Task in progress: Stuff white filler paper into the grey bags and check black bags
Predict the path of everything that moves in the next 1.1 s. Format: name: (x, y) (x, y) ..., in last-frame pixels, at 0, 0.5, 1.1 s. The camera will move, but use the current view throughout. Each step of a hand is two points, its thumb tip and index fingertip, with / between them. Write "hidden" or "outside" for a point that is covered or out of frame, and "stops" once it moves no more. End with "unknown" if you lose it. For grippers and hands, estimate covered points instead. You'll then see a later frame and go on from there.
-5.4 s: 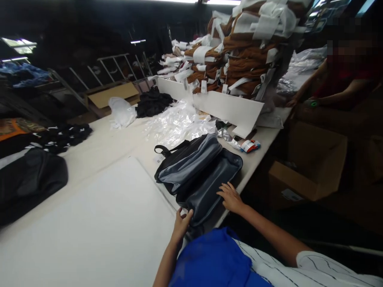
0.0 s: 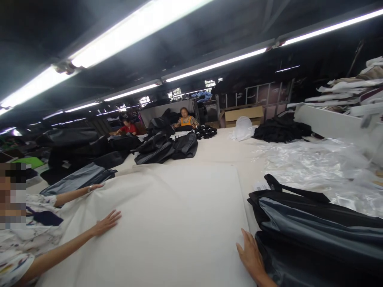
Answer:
white filler paper sheet: (203, 223) (203, 223) (192, 235)
left hand: (193, 256)/(195, 250) outside (125, 256)/(126, 269)
right hand: (241, 243)/(243, 231) (233, 239)/(242, 229) (230, 234)/(227, 226)

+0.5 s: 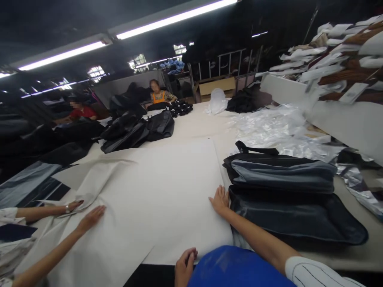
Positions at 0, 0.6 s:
left hand: (194, 250)/(197, 250) (111, 241)/(116, 250)
right hand: (212, 197)/(219, 188) (210, 194)/(207, 189)

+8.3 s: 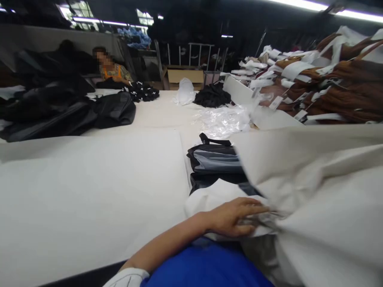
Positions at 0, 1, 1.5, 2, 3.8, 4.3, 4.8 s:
white filler paper sheet: (293, 203) (234, 184) (230, 186) (239, 187) (243, 188) (238, 185) (230, 191)

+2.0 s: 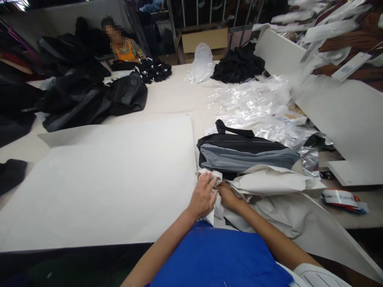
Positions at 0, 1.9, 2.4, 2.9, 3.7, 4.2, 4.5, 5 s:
white filler paper sheet: (257, 199) (264, 199) (258, 187) (246, 195) (250, 196) (246, 197) (249, 198) (247, 200)
right hand: (216, 194)/(210, 189) (296, 206)/(305, 198) (274, 197)/(283, 188) (289, 202)/(281, 188) (268, 187)/(261, 181) (247, 179)/(244, 178) (228, 178)/(229, 178) (226, 180)/(224, 179)

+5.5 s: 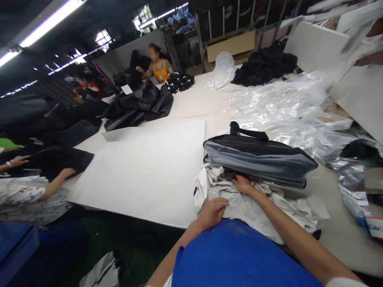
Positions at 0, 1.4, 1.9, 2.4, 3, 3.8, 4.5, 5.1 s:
white filler paper sheet: (251, 205) hidden (222, 184) (245, 203) (244, 200) (249, 201) (246, 198) (245, 198)

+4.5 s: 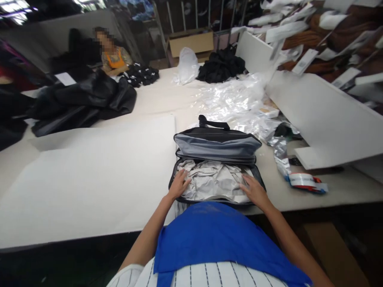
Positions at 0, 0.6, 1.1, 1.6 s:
grey and black zip bag: (218, 155) (218, 155) (218, 155) (226, 158)
left hand: (190, 180)/(189, 172) (195, 194)/(192, 173) (202, 195)/(204, 195) (198, 150)/(199, 136)
right hand: (240, 185)/(242, 177) (240, 195)/(241, 180) (228, 190)/(228, 194) unknown

